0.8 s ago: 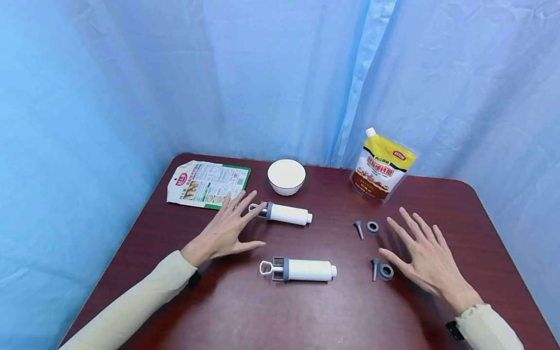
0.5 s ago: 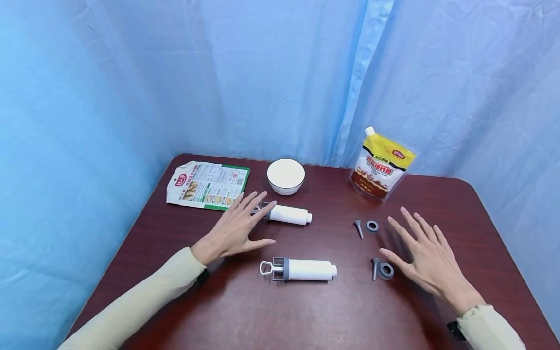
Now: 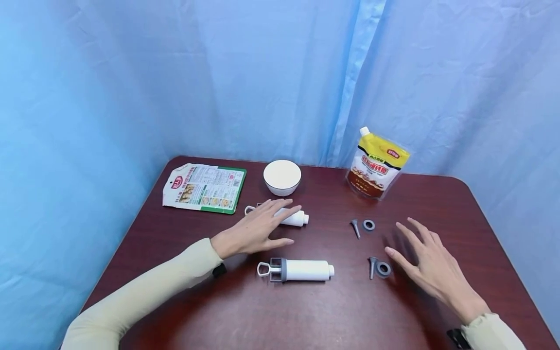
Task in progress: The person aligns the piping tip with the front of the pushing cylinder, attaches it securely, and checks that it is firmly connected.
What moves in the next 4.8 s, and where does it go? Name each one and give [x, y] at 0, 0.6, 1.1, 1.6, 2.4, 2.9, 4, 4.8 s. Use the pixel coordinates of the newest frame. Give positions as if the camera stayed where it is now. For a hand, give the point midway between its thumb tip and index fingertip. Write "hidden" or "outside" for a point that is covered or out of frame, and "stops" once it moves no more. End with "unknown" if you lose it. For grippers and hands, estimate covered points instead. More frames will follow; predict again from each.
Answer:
long gray piping tip: [372, 266] [372, 266] [372, 266] [372, 266] [372, 268] [371, 271] [379, 245] [376, 240]
large gray coupler ring: [383, 269] [383, 269] [383, 269] [385, 272] [392, 276] [391, 276] [388, 253] [379, 242]
left hand: [301, 223] [340, 238] [364, 243] [375, 252] [379, 255] [377, 260] [381, 243] [377, 241]
right hand: [395, 236] [395, 255] [382, 266] [385, 270] [391, 275] [392, 274] [392, 256] [381, 243]

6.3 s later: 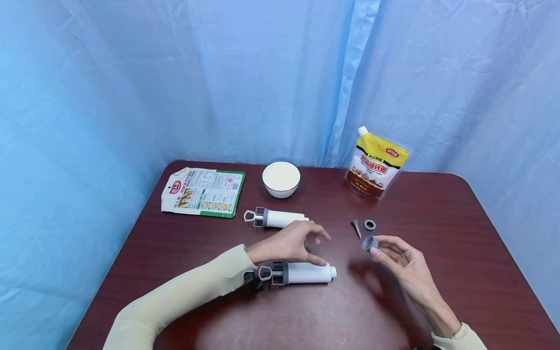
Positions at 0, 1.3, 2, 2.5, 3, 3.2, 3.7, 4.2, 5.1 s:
long gray piping tip: [374, 245] hidden hidden hidden [349, 269] stops
large gray coupler ring: [370, 244] [364, 256] [352, 264] [343, 268] [338, 269] [337, 269] [337, 269] [340, 269] [343, 273]
left hand: [331, 251] [306, 272] [307, 270] [308, 270] [308, 269] [307, 269] [308, 270] [311, 271] [312, 273]
right hand: [377, 244] [369, 256] [358, 262] [348, 266] [342, 266] [341, 268] [342, 265] [343, 260] [343, 259]

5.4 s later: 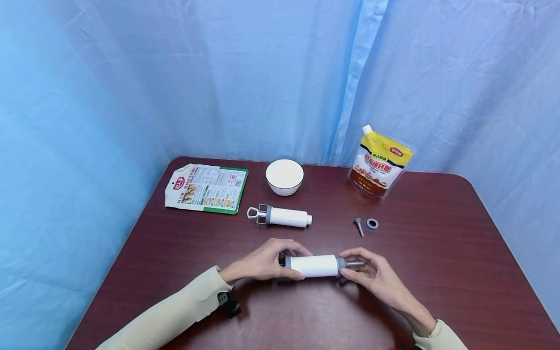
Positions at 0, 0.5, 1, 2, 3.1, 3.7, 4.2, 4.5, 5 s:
large white piping syringe: [304, 266] [304, 268] [304, 269] [305, 266] [304, 276] stops
long gray piping tip: [353, 263] [353, 266] [354, 266] [354, 264] [353, 279] [353, 284] stops
large gray coupler ring: [341, 264] [341, 266] [341, 267] [342, 265] [340, 277] [341, 284] stops
left hand: [312, 266] [313, 267] [313, 267] [313, 267] [312, 275] [313, 280] [321, 259] [329, 242] [347, 234]
right hand: [344, 263] [344, 261] [344, 263] [343, 263] [342, 277] [342, 283] [354, 271] [362, 263] [371, 253]

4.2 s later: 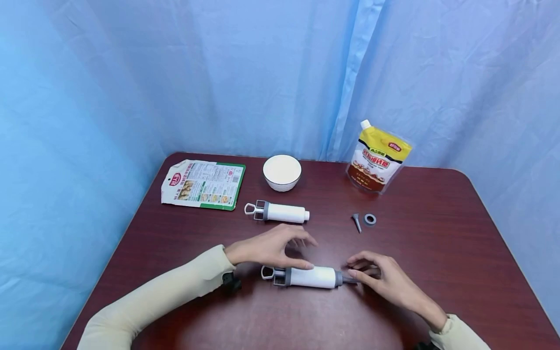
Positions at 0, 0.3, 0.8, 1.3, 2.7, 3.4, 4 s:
left hand: [318, 256] [327, 238] [344, 230] [357, 219] [361, 219] [358, 220] [357, 221]
right hand: [351, 268] [360, 260] [369, 249] [375, 236] [373, 219] [374, 226] [372, 229]

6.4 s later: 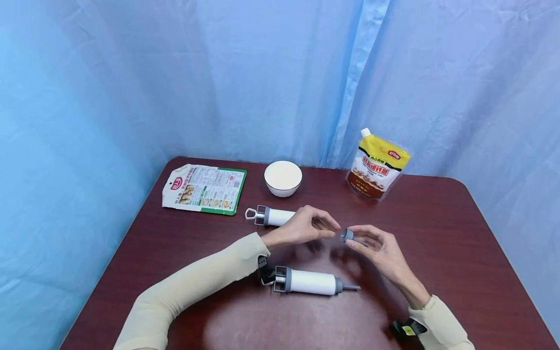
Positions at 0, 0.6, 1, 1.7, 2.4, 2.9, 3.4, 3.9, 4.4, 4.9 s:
small white piping syringe: [280, 217] [280, 217] [280, 218] [280, 218] [280, 219] [281, 222] [289, 232] [296, 235] [298, 241] [300, 244]
small gray coupler ring: [347, 234] [346, 234] [347, 232] [349, 232] [348, 234] [346, 235] [342, 236] [337, 236] [336, 240] [338, 243]
left hand: [340, 232] [308, 218] [294, 216] [286, 217] [286, 219] [286, 221] [294, 231] [302, 235] [305, 240] [308, 243]
right hand: [352, 235] [351, 234] [352, 233] [354, 233] [354, 235] [351, 235] [347, 236] [342, 237] [340, 239] [340, 242]

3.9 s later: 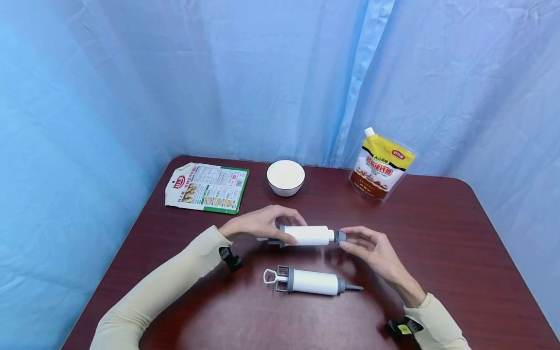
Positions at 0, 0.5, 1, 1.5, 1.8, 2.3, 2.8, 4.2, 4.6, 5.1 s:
small white piping syringe: [298, 235] [300, 240] [302, 244] [302, 243] [304, 242] [307, 243] [307, 239] stops
short gray piping tip: [349, 238] [349, 242] [352, 244] [353, 242] [355, 241] [358, 242] [358, 239] stops
left hand: [304, 235] [308, 240] [311, 243] [311, 242] [313, 241] [317, 241] [317, 238] stops

